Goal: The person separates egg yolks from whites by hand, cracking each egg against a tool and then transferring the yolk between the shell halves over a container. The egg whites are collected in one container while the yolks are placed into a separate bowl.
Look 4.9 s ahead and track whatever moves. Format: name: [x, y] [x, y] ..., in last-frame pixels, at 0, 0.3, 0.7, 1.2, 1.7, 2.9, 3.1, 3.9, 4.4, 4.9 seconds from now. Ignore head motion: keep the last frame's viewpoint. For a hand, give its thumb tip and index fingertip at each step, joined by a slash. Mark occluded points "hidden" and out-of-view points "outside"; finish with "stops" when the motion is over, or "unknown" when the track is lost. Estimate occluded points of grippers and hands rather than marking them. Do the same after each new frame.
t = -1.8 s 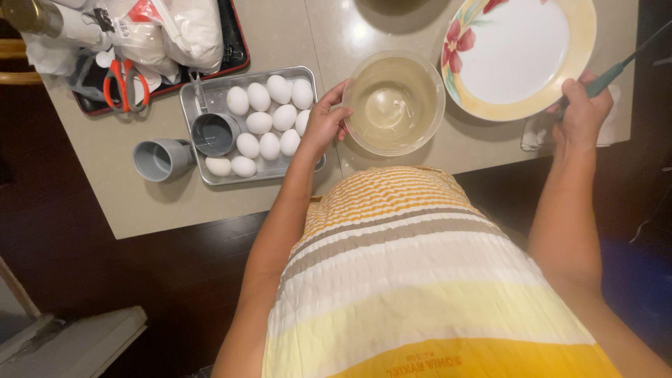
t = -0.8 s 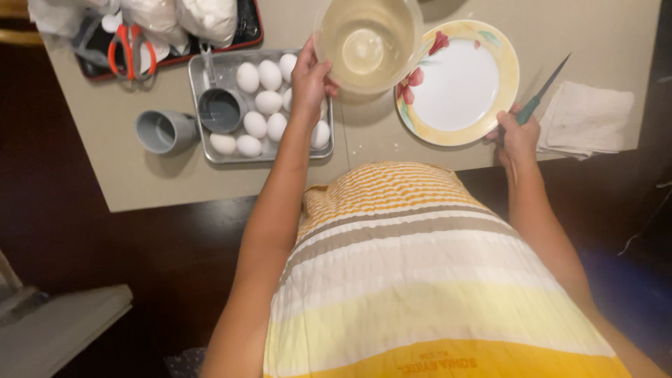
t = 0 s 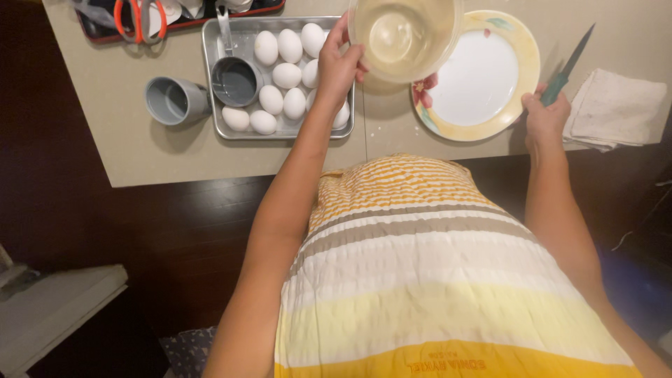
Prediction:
large clear plastic bowl: [403, 27] [426, 37] [447, 15] [477, 11] outside [435, 3] stops
floral plate with yellow rim: [475, 76] [503, 61] [546, 44] [536, 44] stops
green-handled knife: [564, 72] [589, 58] [638, 26] hidden hidden [545, 46] [545, 47] [472, 91] [503, 84] [550, 60]
white egg: [287, 76] [287, 76] [287, 76] [287, 76] [287, 76] [287, 76] [296, 66] [446, 68] [443, 70] [440, 72]
left hand: [360, 47]/[350, 10] [370, 60]/[366, 25] [372, 51]/[367, 18] [379, 57]/[374, 25] [386, 36]/[380, 8] [331, 77]/[331, 57] [330, 76]/[321, 51] [447, 66]/[449, 51] [452, 76]/[451, 55] [450, 76]/[451, 55]
right hand: [525, 95]/[534, 85] [552, 83]/[560, 75] [603, 60]/[611, 49] outside outside [532, 63]/[525, 63] [549, 70]/[529, 63] [481, 124]/[491, 106] [501, 122]/[521, 103] [545, 93]/[562, 78]

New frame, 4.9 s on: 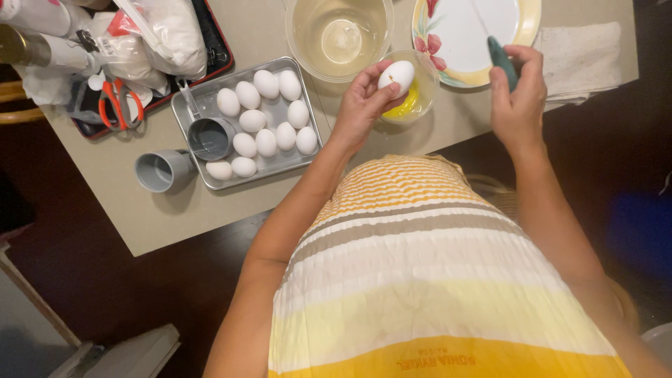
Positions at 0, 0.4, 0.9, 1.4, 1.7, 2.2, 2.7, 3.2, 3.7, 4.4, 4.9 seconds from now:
green-handled knife: [491, 40] [501, 40] [481, 21] stops
white egg: [396, 78] [393, 79] [394, 77] [405, 77] [407, 82] [411, 77] [409, 77] [416, 78] [408, 79] [404, 80] [402, 80]
white eggshell half: hidden hidden hidden hidden hidden hidden hidden hidden [445, 66] [429, 92] [421, 90]
left hand: [394, 85]/[393, 64] [391, 84]/[389, 63] [393, 82]/[391, 61] [401, 86]/[401, 62] [404, 89]/[405, 63] [407, 84]/[407, 61] [404, 84]/[409, 63] [401, 87]/[411, 63] [394, 86]/[411, 65] [393, 88]/[401, 62] [393, 89]/[400, 61]
right hand: [497, 73]/[509, 54] [503, 68]/[517, 53] [451, 65]/[454, 52] [406, 92]/[408, 61] [406, 94]/[410, 67] [406, 86]/[412, 63] [405, 83]/[410, 62] [422, 84]/[420, 56] [456, 75]/[441, 49] [441, 97]/[428, 77] [433, 95]/[420, 75]

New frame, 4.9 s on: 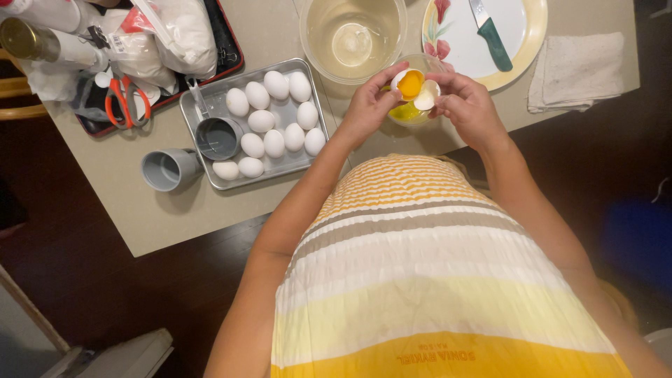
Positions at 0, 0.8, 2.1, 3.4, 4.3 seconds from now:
right hand: [438, 99]/[426, 80] [433, 100]/[424, 80] [442, 99]/[426, 79] [457, 96]/[436, 79] [458, 92]/[437, 77]

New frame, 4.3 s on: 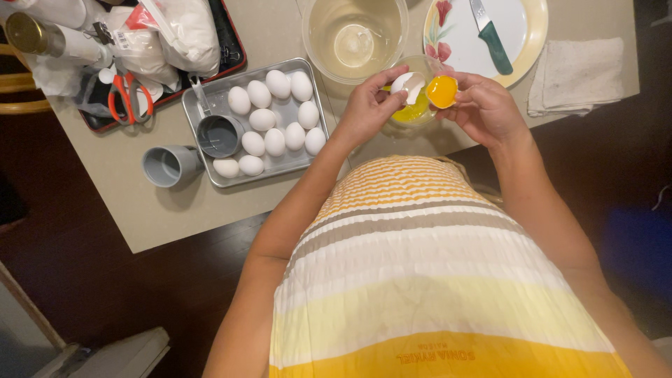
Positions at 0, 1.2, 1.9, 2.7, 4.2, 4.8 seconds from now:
white eggshell half: [442, 91] [445, 88] [442, 94] [445, 88] [454, 82] [451, 85]
left hand: [405, 95]/[406, 67] [400, 89]/[399, 63] [400, 88]/[398, 61] [400, 90]/[399, 62] [402, 89]/[401, 62] [420, 97]/[422, 70]
right hand: [461, 93]/[440, 78] [463, 90]/[440, 74] [461, 92]/[439, 76] [463, 89]/[440, 73] [475, 79]/[447, 69] [472, 81]/[444, 72]

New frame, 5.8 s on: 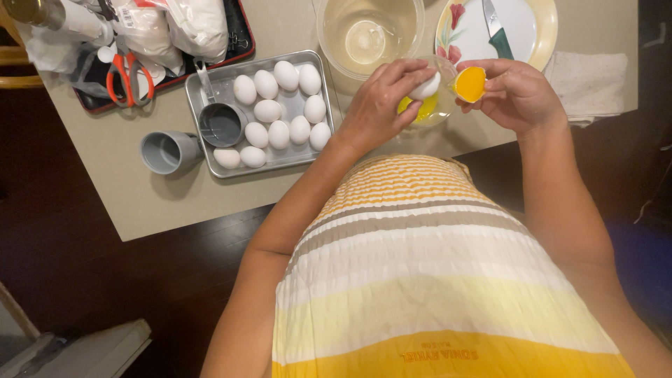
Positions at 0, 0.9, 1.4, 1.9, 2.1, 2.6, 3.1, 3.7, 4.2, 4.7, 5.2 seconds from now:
green-handled knife: [497, 36] [497, 36] [497, 36] [497, 36] [497, 36] [497, 36] [497, 36] [497, 36] [497, 36] [502, 33] [544, 23]
white egg: [425, 85] [425, 95] [408, 92] [402, 103] [404, 103] [407, 82] [418, 73] [434, 87] [479, 44] stops
white eggshell half: [470, 84] [475, 80] [452, 56] [424, 29] [417, 21] [397, 2] [427, 70] [438, 84] [479, 44] stops
left hand: [415, 104]/[430, 68] [410, 107]/[427, 89] [403, 109]/[411, 81] [404, 117]/[408, 89] [408, 117]/[411, 90] [410, 93]/[404, 68] [402, 83]/[404, 64] [423, 103]/[414, 63] [363, 87]/[365, 74] [287, 85]/[291, 62] [291, 87]/[289, 62]
right hand: [492, 82]/[464, 75] [496, 79]/[467, 70] [472, 52]/[442, 41] [390, 20]/[393, 22] [387, 26]/[392, 25] outside [429, 61]/[428, 53] [442, 89]/[443, 75] [504, 57]/[509, 46] [501, 67]/[518, 52] [542, 53]/[530, 51]

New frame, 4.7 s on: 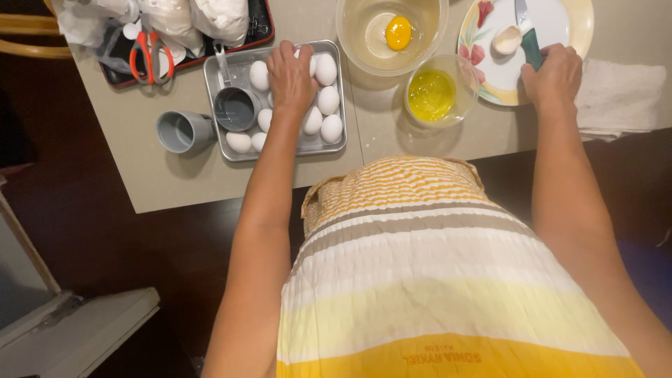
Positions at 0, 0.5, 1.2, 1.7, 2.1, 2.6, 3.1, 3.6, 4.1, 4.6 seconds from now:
green-handled knife: [528, 36] [574, 28] [481, 94] [466, 89] [541, 46] [524, 40] stops
white egg: [306, 61] [306, 63] [431, 73] [445, 82] [436, 81] [440, 89] [439, 93] [442, 91] [447, 90] [449, 86]
left hand: [304, 75]/[309, 51] [307, 77]/[307, 52] [412, 85]/[414, 59] [428, 98]/[424, 67] [419, 88]/[421, 64] [425, 90]/[427, 67] [434, 94]/[435, 74] [433, 94]/[441, 74] [433, 96]/[448, 80] [429, 91]/[447, 69]
right hand: [525, 69]/[545, 54] [570, 57]/[557, 54] [476, 129]/[483, 108] [464, 119]/[476, 100] [536, 77]/[553, 61] [445, 97]/[448, 63] [437, 103]/[436, 78] [439, 99]/[435, 76] [443, 97]/[441, 73] [453, 94]/[450, 68]

